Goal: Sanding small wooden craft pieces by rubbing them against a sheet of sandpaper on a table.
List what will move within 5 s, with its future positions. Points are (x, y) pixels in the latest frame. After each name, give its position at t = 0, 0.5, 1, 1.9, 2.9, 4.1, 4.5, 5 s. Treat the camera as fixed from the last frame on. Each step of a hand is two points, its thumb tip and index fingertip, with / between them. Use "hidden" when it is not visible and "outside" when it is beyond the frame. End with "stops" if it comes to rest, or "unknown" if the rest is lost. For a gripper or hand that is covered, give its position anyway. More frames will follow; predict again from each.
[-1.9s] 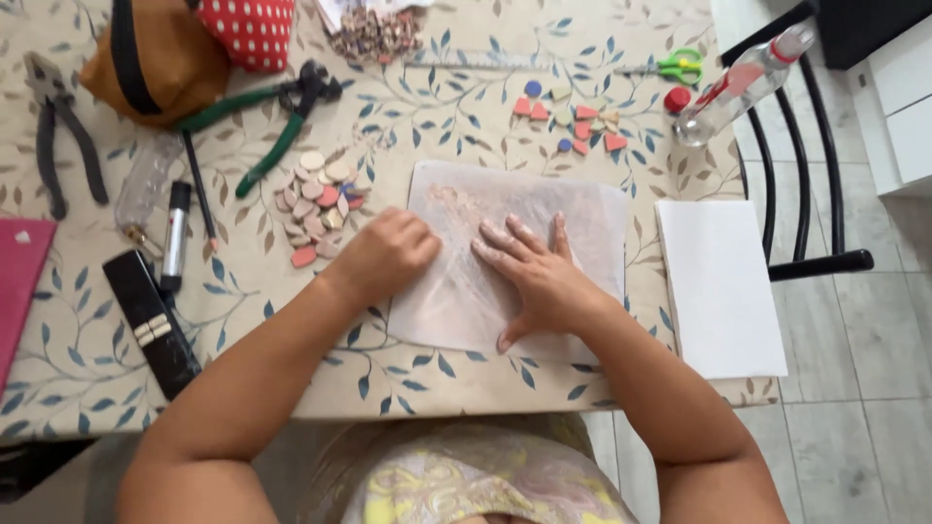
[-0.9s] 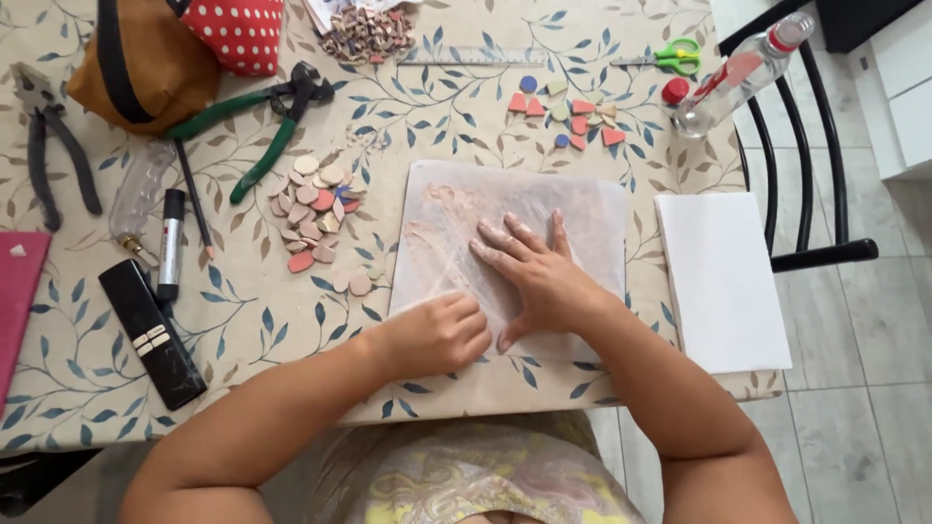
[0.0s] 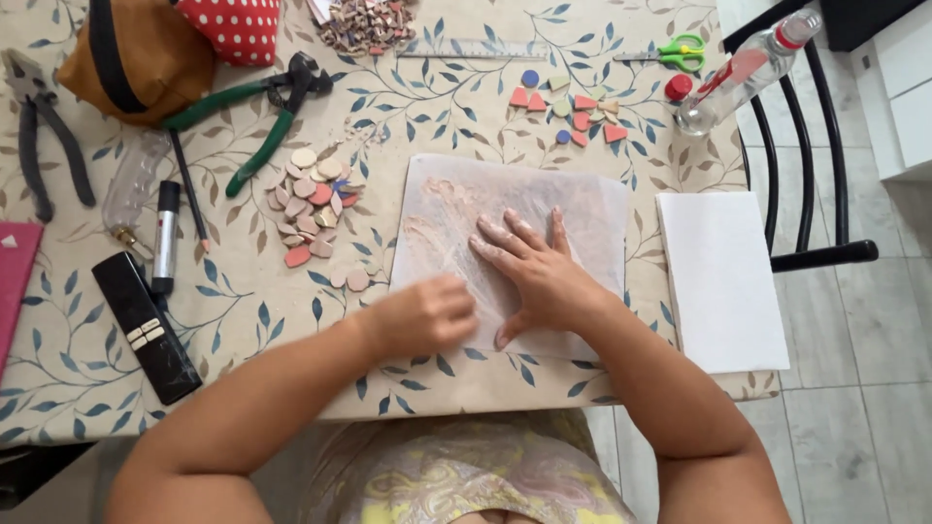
left hand: (480, 327)/(464, 330) (432, 254)/(419, 263) (444, 265)/(427, 275) (482, 340)/(468, 345) (427, 252)/(422, 259) (457, 256)/(450, 266) (463, 266)/(453, 278) (487, 313)/(475, 325)

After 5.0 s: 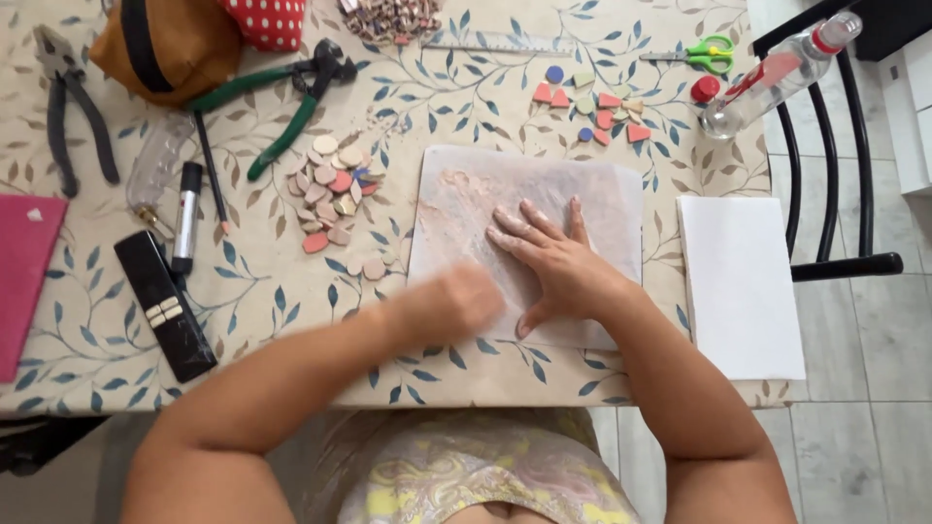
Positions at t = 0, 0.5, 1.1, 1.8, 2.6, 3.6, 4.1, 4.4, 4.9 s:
left hand: (501, 304)/(488, 315) (444, 217)/(441, 222) (504, 299)/(488, 314) (503, 297)/(487, 301) (484, 252)/(489, 244) (487, 268)/(492, 261) (483, 260)/(494, 257) (467, 253)/(476, 250) (479, 263)/(469, 276)
right hand: (516, 348)/(492, 236) (516, 347)/(491, 233) (519, 347)/(493, 225) (516, 344)/(499, 216) (485, 283)/(502, 220) (500, 271)/(504, 269) (504, 264)/(501, 267) (492, 286)/(497, 245) (524, 351)/(498, 242)

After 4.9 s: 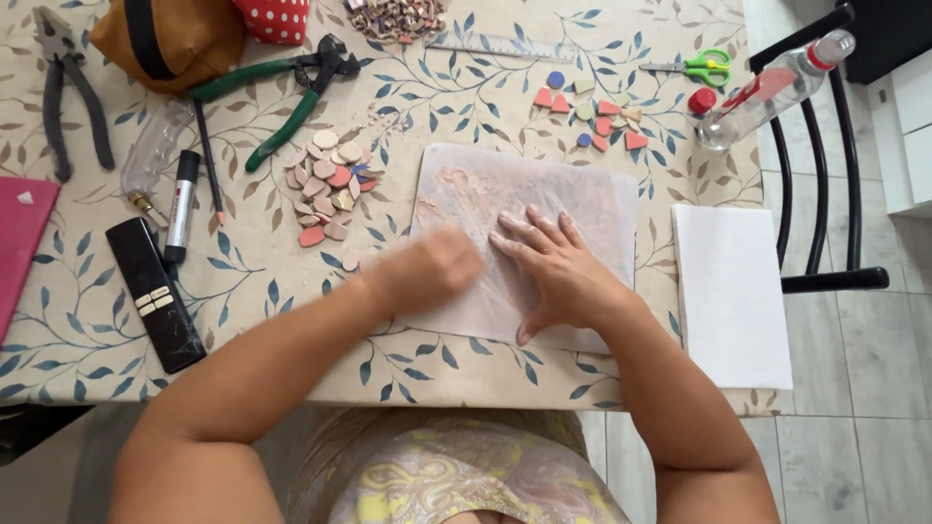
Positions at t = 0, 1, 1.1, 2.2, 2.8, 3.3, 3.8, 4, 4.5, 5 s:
left hand: (478, 264)/(467, 276) (496, 327)/(486, 328) (462, 268)/(451, 275) (451, 267)/(439, 275) (480, 327)/(468, 331) (460, 281)/(443, 283) (438, 251)/(426, 255) (472, 327)/(457, 327) (431, 235)/(417, 250) (455, 268)/(437, 280)
right hand: (520, 354)/(497, 244) (520, 355)/(503, 222) stops

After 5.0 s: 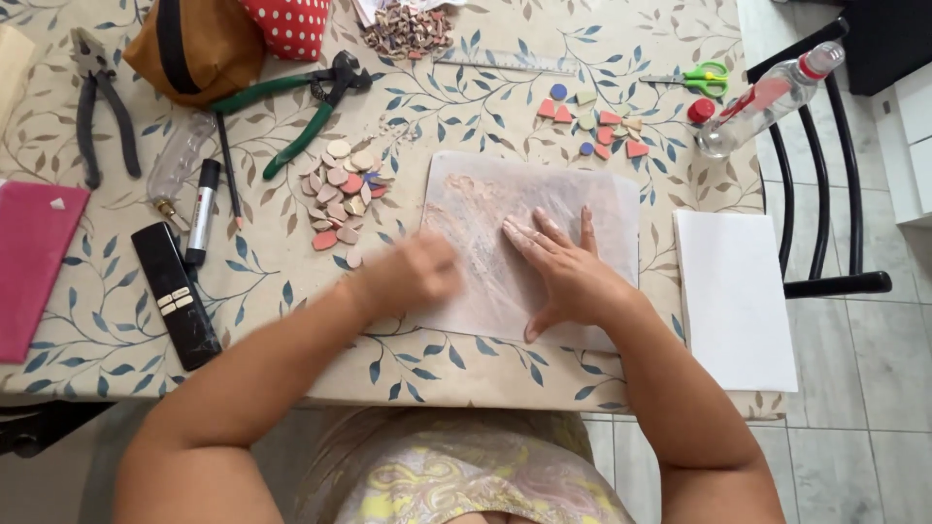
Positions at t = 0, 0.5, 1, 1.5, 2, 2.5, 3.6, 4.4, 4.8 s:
small coral-red wooden piece: hidden hidden hidden hidden hidden hidden (469, 236) (506, 266) (503, 253)
left hand: (460, 273)/(443, 284) (473, 303)/(459, 317) (432, 240)/(419, 250) (469, 312)/(452, 324) (458, 293)/(445, 304) (424, 239)/(411, 253) (465, 240)/(466, 213) (501, 264)/(492, 218) (488, 255)/(477, 215)
right hand: (524, 354)/(508, 228) (528, 357)/(507, 229) (524, 354)/(507, 227) (518, 351)/(509, 230) (524, 354)/(507, 228) (526, 355)/(508, 229) (504, 290)/(501, 239) (509, 255)/(514, 258) (523, 244)/(502, 248)

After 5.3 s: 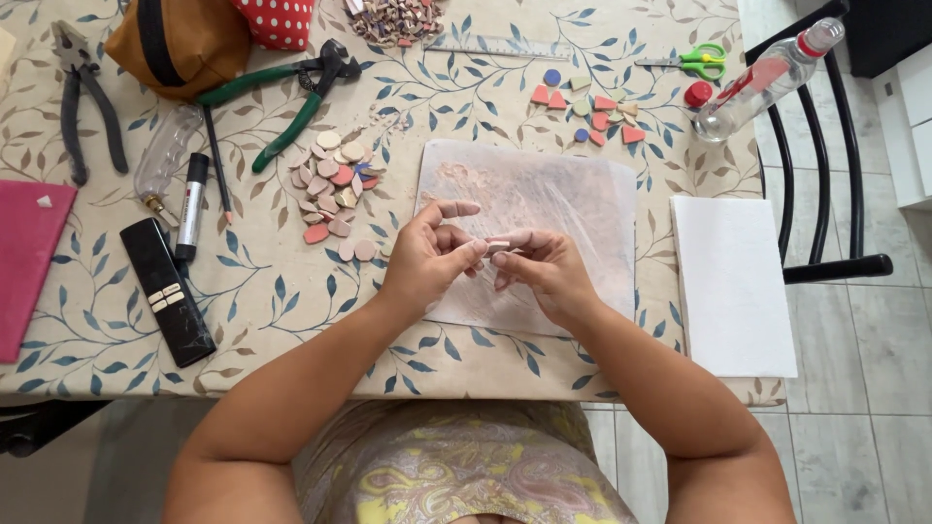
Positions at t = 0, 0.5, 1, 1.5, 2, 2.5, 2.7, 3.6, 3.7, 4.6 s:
left hand: (483, 244)/(474, 210) (481, 249)/(477, 209) (475, 252)/(476, 209) (487, 259)/(484, 222) (490, 259)/(485, 217) (487, 252)/(488, 241) (480, 246)/(481, 242) (437, 214)/(438, 216) (435, 213)/(437, 216) (429, 213)/(437, 216)
right hand: (494, 259)/(491, 243) (497, 251)/(494, 244) (499, 249)/(497, 247) (498, 253)/(494, 247) (496, 262)/(494, 246) (491, 265)/(495, 248) (486, 257)/(487, 240) (455, 235)/(452, 229) (454, 235)/(452, 228) (456, 247)/(454, 238)

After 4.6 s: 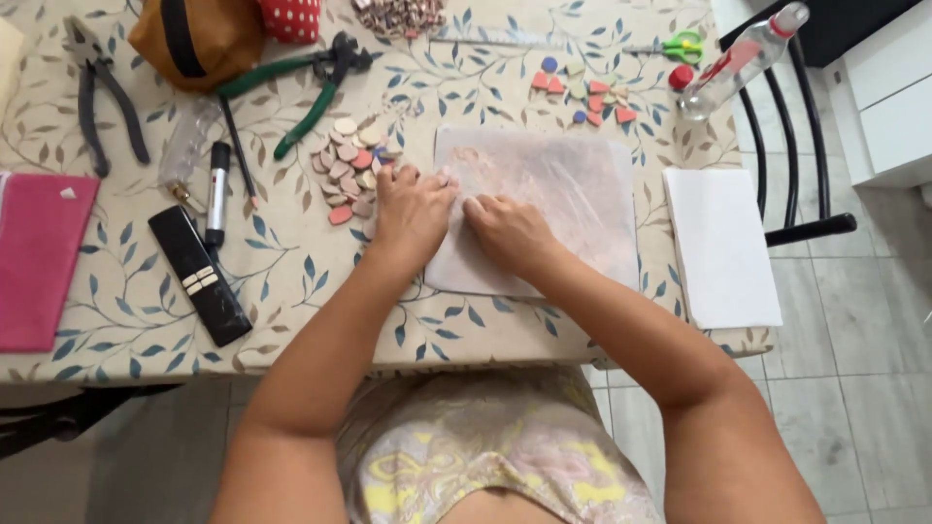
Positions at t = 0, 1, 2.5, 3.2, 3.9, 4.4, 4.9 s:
left hand: (449, 192)/(455, 195) (455, 196)/(478, 179) (509, 220)/(498, 223) (405, 140)/(403, 152) (393, 150)/(396, 145) (476, 211)/(472, 212) (464, 183)/(453, 191)
right hand: (477, 222)/(474, 214) (535, 225)/(525, 223) (550, 214)/(555, 220) (616, 78)/(620, 89) (513, 226)/(502, 193) (539, 288)/(517, 195) (549, 293)/(529, 190)

